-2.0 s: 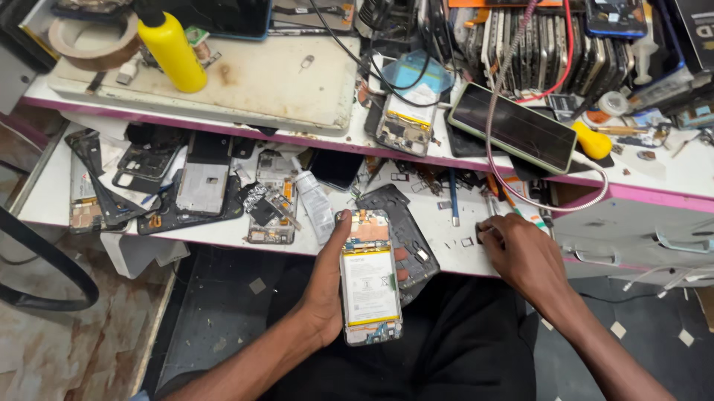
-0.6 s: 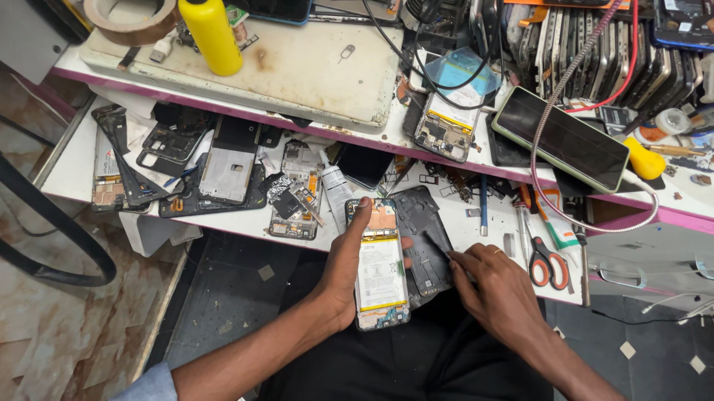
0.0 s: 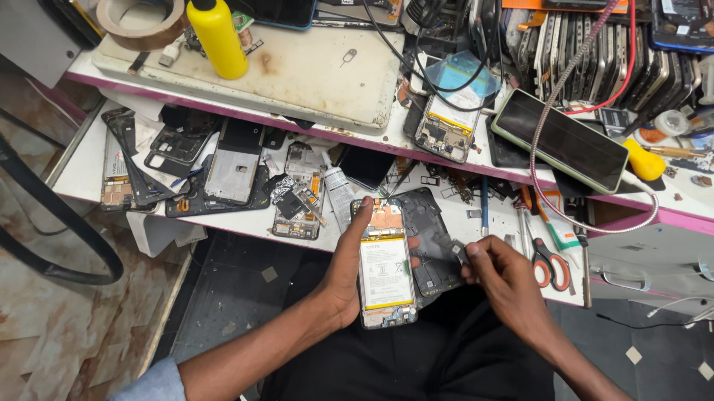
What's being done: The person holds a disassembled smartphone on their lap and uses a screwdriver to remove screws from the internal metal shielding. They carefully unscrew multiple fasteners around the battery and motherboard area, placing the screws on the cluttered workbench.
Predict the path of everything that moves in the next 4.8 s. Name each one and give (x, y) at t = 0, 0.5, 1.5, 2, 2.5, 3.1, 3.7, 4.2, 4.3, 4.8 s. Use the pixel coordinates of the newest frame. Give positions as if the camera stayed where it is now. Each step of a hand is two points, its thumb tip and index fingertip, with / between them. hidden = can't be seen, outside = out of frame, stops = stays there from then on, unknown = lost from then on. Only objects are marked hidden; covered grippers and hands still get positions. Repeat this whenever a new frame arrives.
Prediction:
opened smartphone with exposed battery: (385, 263) (395, 262) (428, 241) (445, 352) (453, 313) (425, 305) (429, 315) stops
small black speaker cover plate: (460, 254) (474, 254) (479, 276) (503, 283) (531, 233) (472, 247) (471, 246) (453, 253) stops
left hand: (363, 201)/(403, 222) (348, 204)/(400, 220) (345, 197)/(410, 210) (461, 320)/(468, 321) (452, 265)/(456, 266) (436, 264)/(441, 263) (445, 271)/(445, 274) (448, 275)/(449, 276) (450, 276)/(451, 277) (438, 257)/(441, 289)
right hand: (471, 249)/(464, 261) (499, 248)/(490, 248) (480, 261)/(476, 269) (485, 292)/(481, 294) (543, 218)/(531, 202) (498, 265)/(495, 240) (498, 269)/(502, 246) (480, 277)/(485, 251) (477, 276)/(482, 253) (471, 278)/(479, 255)

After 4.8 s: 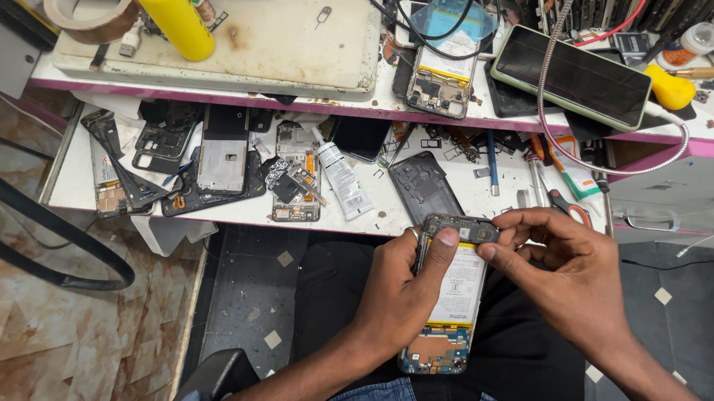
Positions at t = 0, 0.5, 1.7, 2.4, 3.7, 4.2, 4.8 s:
opened smartphone with exposed battery: (448, 296) (451, 297) (464, 293) (459, 307) (463, 294) (470, 282) (471, 272)
small black speaker cover plate: (462, 229) (465, 236) (476, 253) (473, 243) (474, 251) (479, 251) (482, 247)
left hand: (450, 235)/(458, 268) (454, 240)/(469, 265) (468, 262)/(458, 271) (452, 237)/(472, 263) (474, 260)/(468, 261) (464, 254)/(464, 258) (466, 249)/(469, 246)
right hand: (491, 251)/(497, 224) (498, 247)/(476, 233) (507, 277)/(495, 256) (510, 280)/(497, 245) (502, 267)/(496, 238) (509, 266)/(505, 237) (510, 262)/(508, 232)

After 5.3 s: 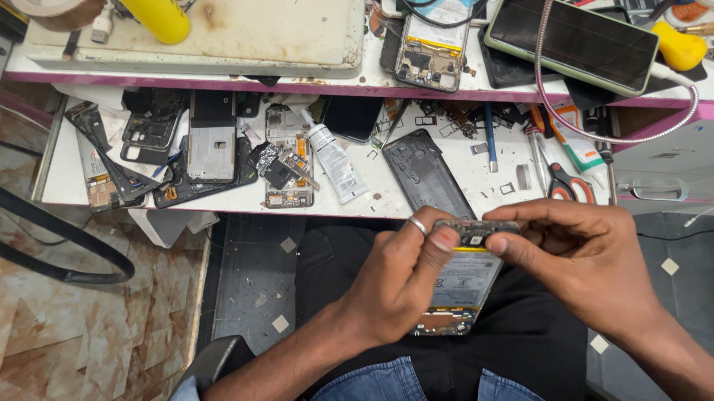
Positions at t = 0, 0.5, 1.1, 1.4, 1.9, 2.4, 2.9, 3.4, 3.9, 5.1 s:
opened smartphone with exposed battery: (463, 278) (460, 289) (432, 289) (422, 282) (410, 265) (401, 260) (404, 259) (405, 261) (405, 262) (407, 268)
small black speaker cover plate: (475, 233) (471, 226) (452, 219) (430, 207) (405, 191) (395, 187) (400, 187) (400, 189) (405, 192) (409, 196)
silver screwdriver with red cap: (538, 162) (538, 162) (538, 162) (538, 162) (541, 159) (514, 185) (482, 201) (481, 198) (534, 176) (509, 188)
left hand: (450, 234)/(462, 244) (459, 249)/(465, 242) (455, 216)/(453, 241) (440, 211)/(441, 228) (412, 195)/(416, 211) (402, 190)/(407, 202) (407, 191)/(412, 201) (408, 191)/(415, 202) (412, 194)/(419, 215) (415, 200)/(418, 224)
right hand: (497, 242)/(500, 215) (500, 234)/(491, 213) (535, 177)/(525, 183) (558, 171)/(562, 150) (541, 172)/(544, 155) (509, 198)/(517, 161) (481, 208)/(502, 193) (478, 204)/(501, 191) (537, 178)/(564, 165) (514, 187)/(527, 175)

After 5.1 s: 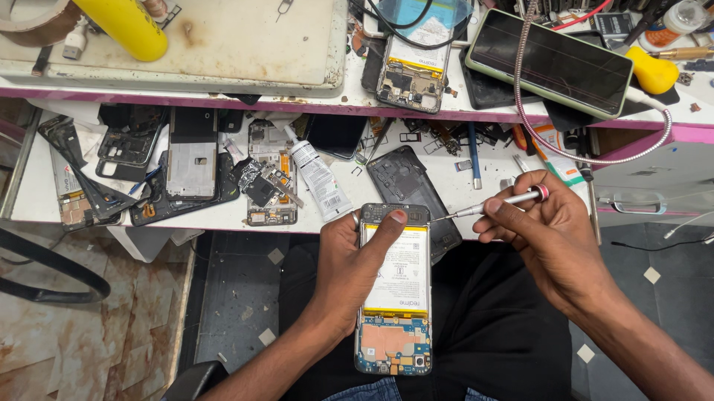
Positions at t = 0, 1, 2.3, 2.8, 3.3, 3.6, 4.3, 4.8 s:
small black speaker cover plate: (395, 215) (392, 215) (401, 225) (401, 225) (400, 227) (402, 228) (392, 218) (388, 215)
silver screwdriver with red cap: (493, 206) (495, 213) (491, 242) (496, 236) (493, 237) (496, 240) (509, 219) (461, 223)
left hand: (400, 219)/(405, 243) (402, 217)/(400, 246) (412, 230)/(407, 242) (411, 230)/(406, 245) (410, 230)/(407, 247) (412, 230)/(410, 248) (402, 223)/(402, 239) (397, 218)/(397, 237)
right hand: (498, 205)/(510, 194) (494, 221)/(527, 205) (468, 243)/(493, 229) (478, 259)/(500, 227) (468, 245)/(479, 223) (470, 250)/(474, 226) (495, 212)/(515, 212) (464, 229)/(466, 227)

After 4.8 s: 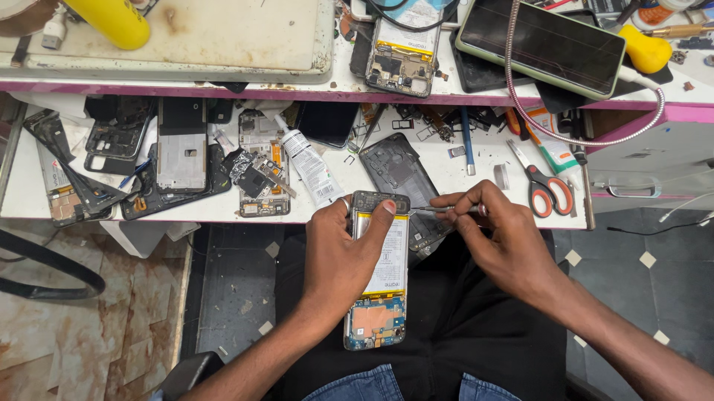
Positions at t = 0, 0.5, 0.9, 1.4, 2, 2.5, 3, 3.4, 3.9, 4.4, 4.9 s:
opened smartphone with exposed battery: (377, 271) (378, 270) (378, 268) (383, 270) (383, 271) (383, 269) (383, 269) (384, 273) (384, 279) stops
small black speaker cover plate: (382, 203) (383, 203) (380, 202) (385, 203) (386, 203) (387, 204) (389, 205) (392, 209) (394, 214) (393, 215) (396, 219)
silver screwdriver with red cap: (455, 209) (456, 203) (496, 186) (485, 190) (482, 191) (489, 199) (483, 211) (482, 217) (485, 215) (480, 208) (486, 209)
left hand: (391, 205)/(392, 225) (392, 207)/(392, 226) (388, 203)/(390, 222) (394, 203)/(396, 228) (395, 206)/(394, 234) (396, 207)/(397, 220) (399, 208)/(398, 222) (402, 213)/(391, 236) (404, 217)/(400, 232) (402, 219)/(396, 237) (405, 222)/(399, 239)
right hand: (459, 216)/(461, 214) (462, 208)/(463, 205) (503, 185)/(517, 179) (497, 187)/(504, 180) (492, 188)/(499, 179) (492, 199)/(506, 191) (480, 215)/(498, 210) (467, 227)/(479, 210) (466, 213)/(488, 188) (467, 221)/(470, 183) (462, 218)/(491, 176)

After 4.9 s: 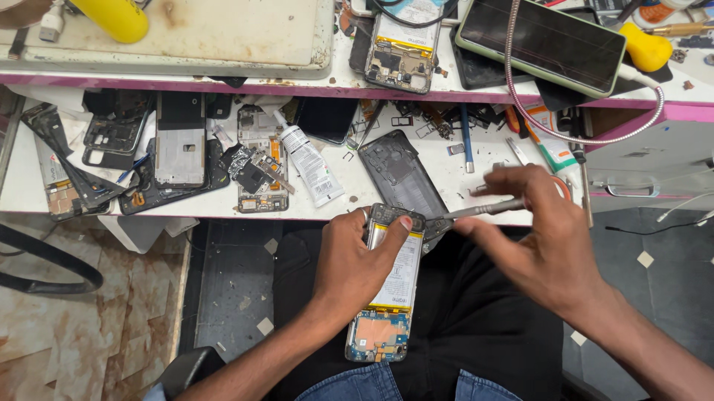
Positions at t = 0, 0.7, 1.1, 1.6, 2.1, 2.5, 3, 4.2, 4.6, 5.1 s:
opened smartphone with exposed battery: (386, 283) (365, 256) (359, 260) (357, 263) (364, 257) (367, 257) (368, 257) (367, 266) (369, 272) (372, 279)
small black speaker cover plate: (398, 218) (367, 190) (361, 194) (360, 198) (370, 198) (374, 201) (377, 201) (376, 208) (381, 214) (387, 220)
silver screwdriver with red cap: (489, 208) (476, 195) (438, 197) (445, 186) (466, 179) (461, 182) (460, 182) (454, 210) (455, 225) (466, 217)
left hand: (407, 221)/(401, 238) (377, 194)/(367, 218) (370, 200)/(366, 221) (368, 200)/(361, 218) (377, 202)/(381, 213) (383, 205)/(387, 212) (385, 207)/(388, 217) (384, 214)/(381, 225) (389, 220)/(381, 234) (396, 225)/(388, 239)
right hand: (465, 218)/(494, 176) (480, 197)/(488, 197) (450, 201)/(438, 204) (462, 186)/(448, 184) (484, 175)/(484, 162) (478, 180)/(478, 163) (477, 179)/(476, 164) (462, 212)/(467, 203) (446, 237)/(446, 211) (445, 217)/(466, 183)

